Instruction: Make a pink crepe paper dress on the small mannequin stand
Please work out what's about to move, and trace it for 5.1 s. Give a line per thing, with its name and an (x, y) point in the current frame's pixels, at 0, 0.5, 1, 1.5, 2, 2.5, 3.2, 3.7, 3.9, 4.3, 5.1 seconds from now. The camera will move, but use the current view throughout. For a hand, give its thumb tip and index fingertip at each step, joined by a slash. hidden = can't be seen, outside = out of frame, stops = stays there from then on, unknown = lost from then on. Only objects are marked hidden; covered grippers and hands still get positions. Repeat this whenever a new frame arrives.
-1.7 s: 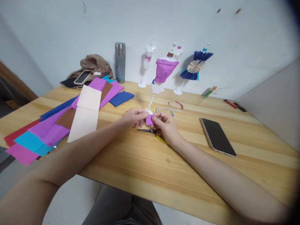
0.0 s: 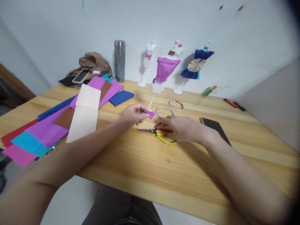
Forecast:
small folded pink-purple crepe paper piece: (150, 114) (150, 109) (150, 106) (151, 107) (151, 108) (152, 108) stops
scissors with yellow and red handles: (157, 133) (160, 131) (170, 125) (183, 117) (182, 119) (182, 119) (180, 120) (178, 120) (177, 120) (176, 120) (180, 118)
left hand: (151, 115)/(147, 114) (152, 108)/(148, 107) (153, 105)/(147, 107) (155, 107)/(149, 108) (154, 107)/(149, 108) (154, 108)/(151, 107) (156, 111)/(150, 108) stops

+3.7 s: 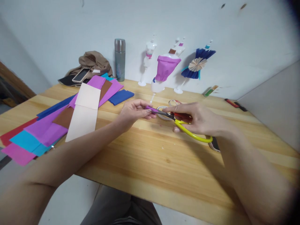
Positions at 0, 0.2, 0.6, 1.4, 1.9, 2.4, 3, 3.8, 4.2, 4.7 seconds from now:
scissors with yellow and red handles: (178, 120) (177, 120) (176, 120) (180, 118) (179, 120) (178, 119) (177, 119) (177, 118) (180, 117) (182, 113)
left hand: (157, 111)/(151, 108) (156, 111)/(151, 108) (155, 110)/(150, 108) (155, 111)/(151, 108) (156, 111)/(151, 109) (155, 111)/(151, 109) (155, 110)/(151, 109) (156, 112)/(153, 110) (155, 111)/(151, 110) (151, 104)/(152, 111)
right hand: (169, 128)/(160, 115) (169, 128)/(160, 116) (167, 127)/(161, 116) (169, 126)/(164, 114) (170, 128)/(164, 117) (168, 128)/(163, 118) (167, 126)/(164, 117) (167, 125)/(165, 117) (169, 126)/(167, 117) (169, 120)/(169, 114)

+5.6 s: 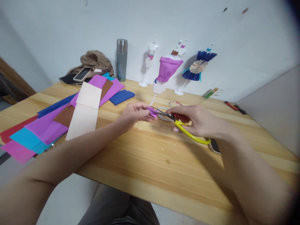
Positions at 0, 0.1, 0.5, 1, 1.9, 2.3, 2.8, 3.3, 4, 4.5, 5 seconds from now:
small folded pink-purple crepe paper piece: (153, 112) (153, 113) (153, 114) (153, 114) (153, 113) (153, 113) (153, 113) (145, 103) (150, 108) (155, 113) (156, 116)
scissors with yellow and red handles: (178, 121) (177, 121) (177, 121) (177, 121) (177, 121) (177, 120) (176, 121) (177, 123) (162, 139) stops
left hand: (155, 112)/(154, 111) (155, 113)/(155, 112) (154, 115)/(156, 112) (156, 114)/(156, 113) (155, 113)/(155, 112) (155, 113)/(154, 113) (155, 112)/(152, 113) (145, 103)/(145, 103) (152, 107)/(150, 107) (154, 113)/(153, 112) (156, 115)/(155, 116)
right hand: (170, 128)/(164, 119) (170, 127)/(164, 119) (169, 127)/(164, 119) (167, 128)/(168, 124) (166, 127)/(170, 125) (166, 127)/(169, 125) (165, 125)/(171, 125) (171, 127)/(170, 126) (163, 129)/(163, 130) (150, 123)/(155, 122) (151, 114)/(157, 120)

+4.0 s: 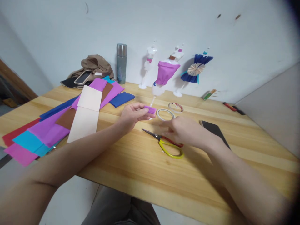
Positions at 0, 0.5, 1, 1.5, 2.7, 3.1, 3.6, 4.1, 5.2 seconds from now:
small folded pink-purple crepe paper piece: (150, 110) (154, 115) (155, 118) (155, 117) (153, 115) (151, 110) (143, 105) (141, 101) (154, 87)
left hand: (152, 108)/(150, 109) (154, 114)/(152, 114) (156, 116)/(154, 118) (155, 117)/(152, 119) (154, 115)/(150, 117) (151, 110)/(147, 114) (143, 105)/(140, 108) (143, 102)/(140, 105) (161, 89)/(154, 91)
right hand: (163, 130)/(163, 131) (150, 125)/(154, 123) (151, 116)/(156, 122) (149, 119)/(155, 123) (150, 118)/(155, 121) (144, 112)/(150, 115) (138, 106)/(143, 109) (138, 102)/(143, 105) (164, 87)/(166, 93)

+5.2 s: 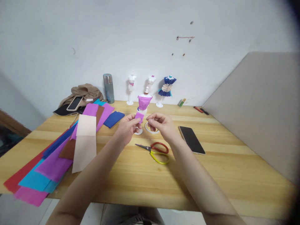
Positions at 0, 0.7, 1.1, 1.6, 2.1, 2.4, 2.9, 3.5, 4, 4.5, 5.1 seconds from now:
small folded pink-purple crepe paper piece: (139, 117) (152, 118) (151, 116) (145, 116) (146, 120) (147, 118) (147, 119) (147, 118) (146, 119) (144, 118) (120, 123)
scissors with yellow and red handles: (153, 150) (154, 152) (154, 153) (165, 118) (156, 119) (159, 117) (161, 116) (160, 115) (160, 115) (159, 114) (137, 136)
left hand: (144, 119)/(139, 120) (156, 120)/(153, 119) (155, 118)/(151, 118) (152, 119)/(145, 118) (148, 126)/(146, 123) (149, 124)/(147, 122) (150, 122)/(150, 122) (149, 121)/(149, 121) (148, 121)/(147, 122) (146, 121)/(146, 122) (123, 125)/(120, 126)
right hand: (145, 119)/(148, 120) (161, 155)/(147, 147) (159, 156)/(151, 150) (154, 119)/(159, 115) (145, 121)/(154, 114) (146, 119)/(156, 113) (147, 116)/(158, 111) (146, 117)/(157, 112) (145, 119)/(155, 112) (145, 119)/(154, 111) (131, 142)/(134, 136)

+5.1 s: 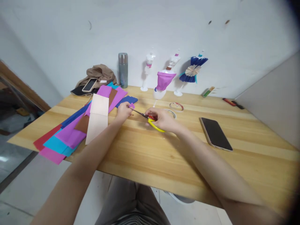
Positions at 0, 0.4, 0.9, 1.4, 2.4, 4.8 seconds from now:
small folded pink-purple crepe paper piece: (132, 106) (131, 106) (129, 105) (131, 107) (132, 107) (135, 127)
scissors with yellow and red handles: (150, 119) (146, 117) (140, 124) (146, 121) (142, 122) (139, 125)
right hand: (143, 124)/(146, 118) (142, 120)/(145, 117) (140, 126)/(133, 119) (149, 122)/(140, 115) (143, 124)/(136, 116) (141, 127)/(137, 125)

